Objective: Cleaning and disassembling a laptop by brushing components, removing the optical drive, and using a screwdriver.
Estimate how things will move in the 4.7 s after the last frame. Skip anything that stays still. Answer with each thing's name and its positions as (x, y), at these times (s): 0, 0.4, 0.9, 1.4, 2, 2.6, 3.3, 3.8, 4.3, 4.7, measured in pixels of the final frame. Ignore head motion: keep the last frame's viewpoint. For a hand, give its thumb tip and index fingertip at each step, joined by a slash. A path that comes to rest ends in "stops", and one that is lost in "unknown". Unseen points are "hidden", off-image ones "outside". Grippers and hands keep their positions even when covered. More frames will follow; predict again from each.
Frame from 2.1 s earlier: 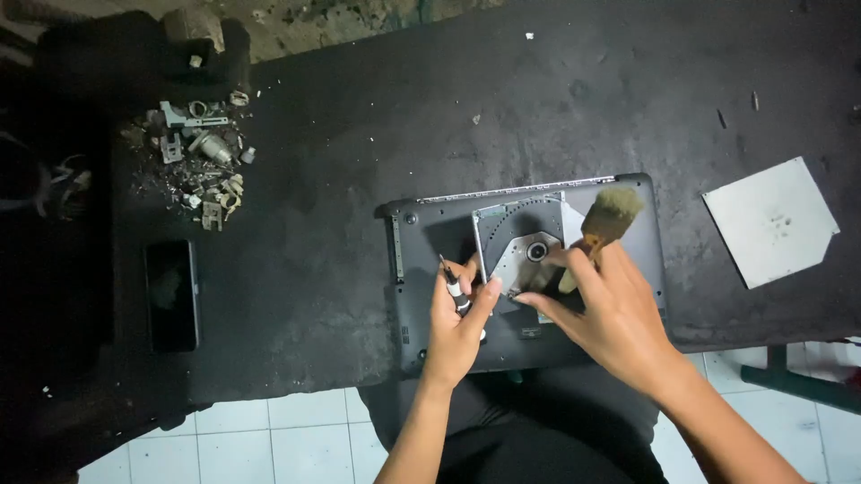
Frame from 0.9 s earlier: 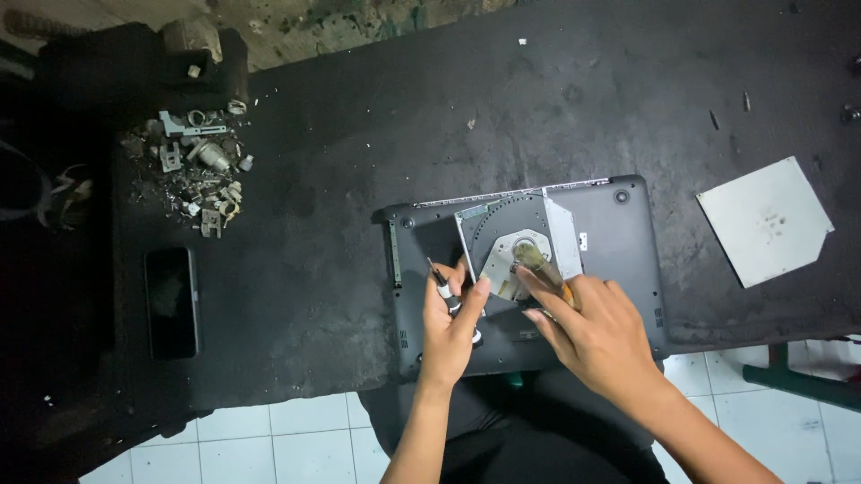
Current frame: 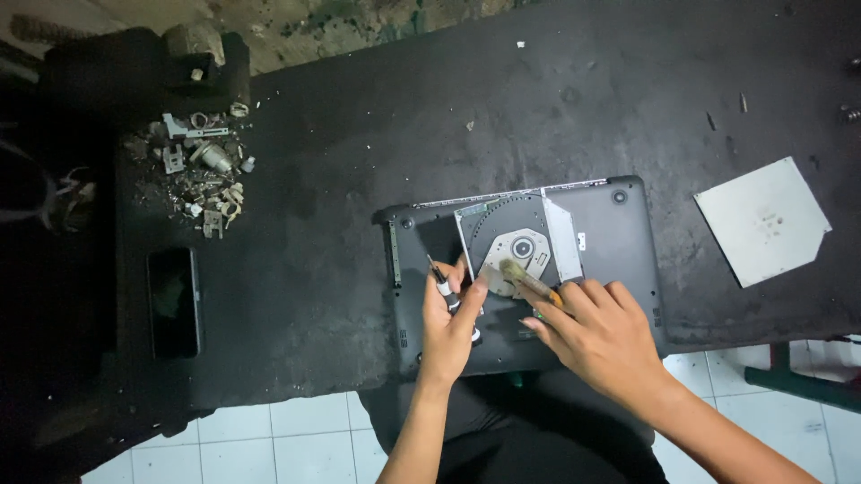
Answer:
wooden-handled paintbrush: (552, 297) (558, 287) (560, 285) (542, 304) (558, 290) (550, 289) (552, 289) (534, 311) (539, 303) (575, 275)
right hand: (528, 318)/(541, 306) (532, 308)/(537, 289) (535, 305)/(542, 289) (520, 329)/(532, 309) (535, 311)/(546, 300) (530, 315)/(540, 295) (532, 311)/(534, 289) (519, 330)/(537, 320) (525, 326)/(545, 319) (556, 293)/(567, 291)

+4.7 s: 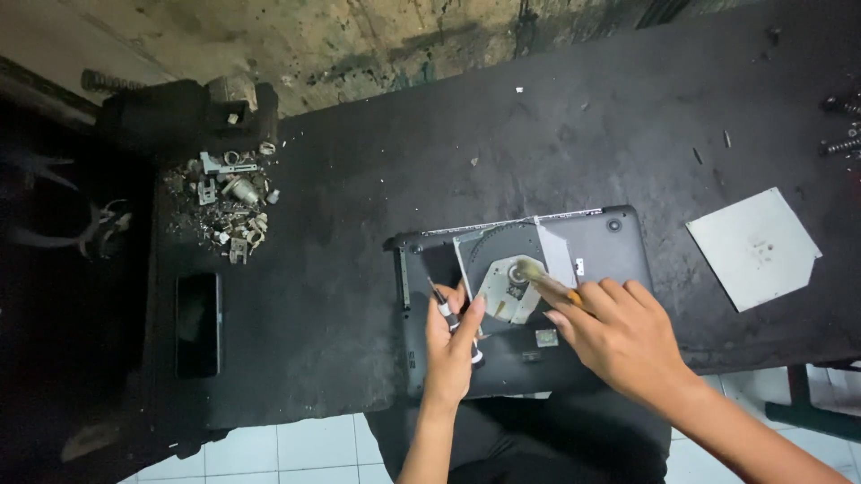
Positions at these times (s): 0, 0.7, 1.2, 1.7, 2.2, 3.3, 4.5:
wooden-handled paintbrush: (570, 296) (545, 306) (546, 306) (574, 293) (553, 305) (537, 321) (541, 312)
right hand: (553, 313)/(563, 311) (527, 329)/(529, 300) (528, 331)/(528, 298) (551, 312)/(572, 313) (534, 330)/(543, 315) (517, 357)/(517, 314) (512, 351)/(511, 293)

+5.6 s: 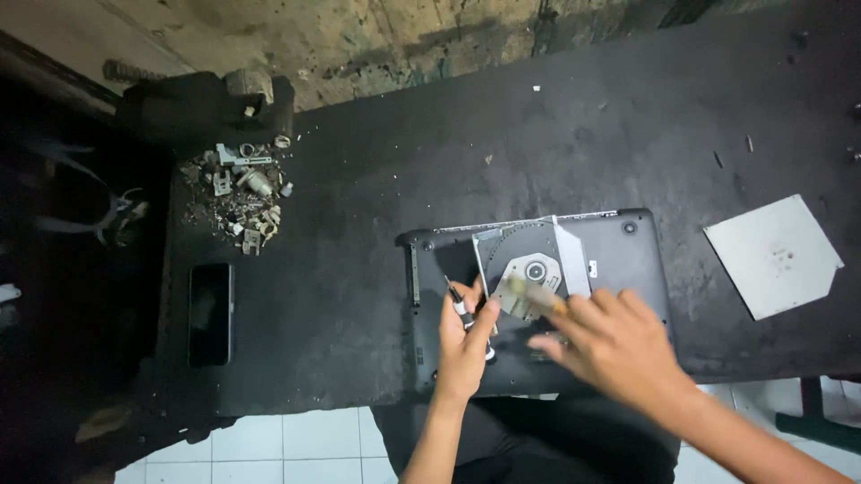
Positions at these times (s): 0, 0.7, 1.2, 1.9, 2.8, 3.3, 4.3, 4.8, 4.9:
wooden-handled paintbrush: (557, 307) (553, 311) (601, 277) (607, 267) (656, 286) (682, 286) (611, 279) (618, 277) (604, 304)
right hand: (530, 347)/(546, 305) (523, 350)/(529, 296) (564, 313)/(565, 274) (565, 314)/(583, 313) (664, 311)/(659, 299) (646, 355)/(664, 276) (621, 269)/(606, 284) (628, 277)/(616, 267) (606, 286)/(609, 329)

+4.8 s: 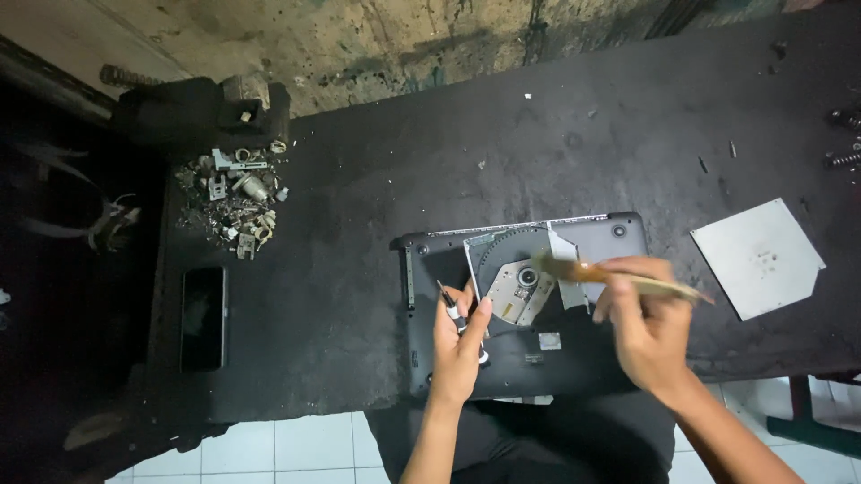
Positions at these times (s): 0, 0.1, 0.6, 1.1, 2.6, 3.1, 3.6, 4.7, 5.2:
wooden-handled paintbrush: (608, 277) (595, 304) (592, 272) (536, 291) (680, 289) stops
laptop optical drive: (525, 274) (519, 271) (525, 275) (533, 280) (501, 272) (501, 271) (499, 269) (551, 302) (534, 300)
black and white precision screwdriver: (456, 317) (454, 316) (458, 317) (464, 319) (449, 317) (452, 318) (450, 317) (475, 323) (461, 320)
left hand: (483, 303)/(464, 318) (480, 303)/(459, 317) (485, 305)/(462, 319) (490, 308)/(471, 322) (476, 302)/(450, 311) (475, 302)/(452, 311) (474, 303)/(451, 310) (506, 313)/(479, 323) (490, 311)/(468, 321)
right hand: (618, 277)/(607, 268) (598, 286)/(601, 329) (598, 283)/(587, 271) (536, 301)/(551, 326) unknown

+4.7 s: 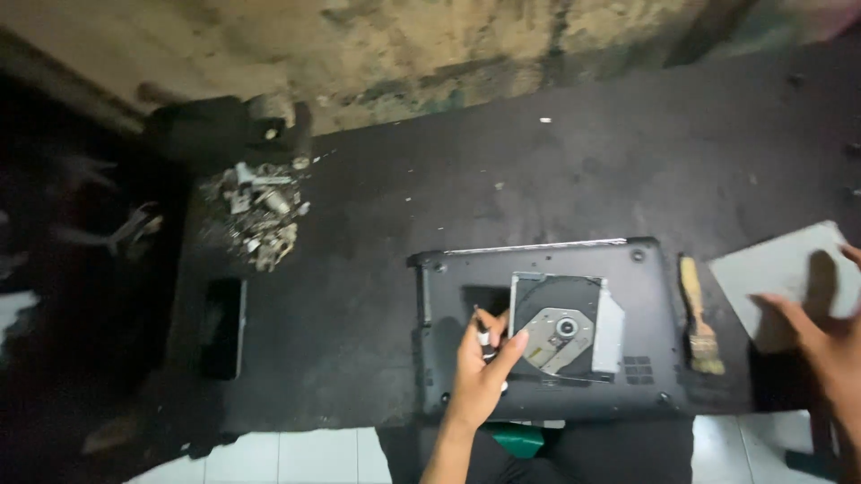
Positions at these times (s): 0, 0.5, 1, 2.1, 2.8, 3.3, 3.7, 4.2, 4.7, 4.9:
laptop optical drive: (564, 327) (548, 325) (540, 330) (565, 333) (549, 323) (552, 325) (545, 321) stops
black and white precision screwdriver: (487, 346) (473, 342) (470, 352) (486, 349) (473, 343) (484, 346) (476, 343) stops
grey metal drive cover plate: hidden hidden (643, 363) (572, 337) (555, 324) stops
left hand: (518, 336)/(490, 346) (503, 334)/(480, 343) (496, 343)/(473, 355) (510, 337)/(491, 350) (493, 329)/(481, 342) (508, 334)/(489, 346) (497, 328)/(485, 343) stops

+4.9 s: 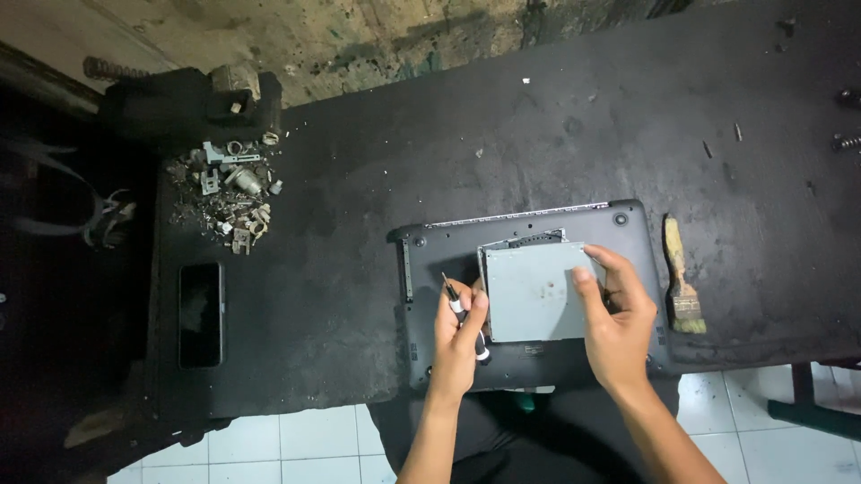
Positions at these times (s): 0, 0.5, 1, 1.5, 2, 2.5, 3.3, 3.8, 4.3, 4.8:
laptop optical drive: (530, 285) (530, 286) (534, 288) (530, 289) (533, 294) (536, 297) (555, 347) (585, 345) (574, 348) (582, 359)
black and white precision screwdriver: (460, 311) (462, 313) (464, 314) (463, 314) (462, 316) (467, 319) (513, 328) (556, 336) (544, 340) (549, 351)
grey metal drive cover plate: (542, 292) (538, 290) (540, 288) (536, 290) (538, 293) (542, 300) (568, 350) (600, 350) (609, 360) (600, 365)
left hand: (487, 296)/(472, 314) (491, 301)/(466, 317) (490, 302)/(471, 313) (484, 299)/(471, 313) (487, 301)/(469, 316) (494, 306)/(473, 319) (546, 352)/(567, 298) (609, 400)/(577, 289) (593, 410)/(563, 292) (611, 425)/(574, 305)
right hand: (581, 273)/(585, 252) (575, 272)/(582, 250) (577, 265)/(581, 247) (569, 270)/(576, 249) (584, 276)/(580, 278) (573, 288)/(588, 268) (589, 311)/(594, 275) (608, 423)/(594, 311) (631, 423)/(608, 324) (618, 439)/(603, 339)

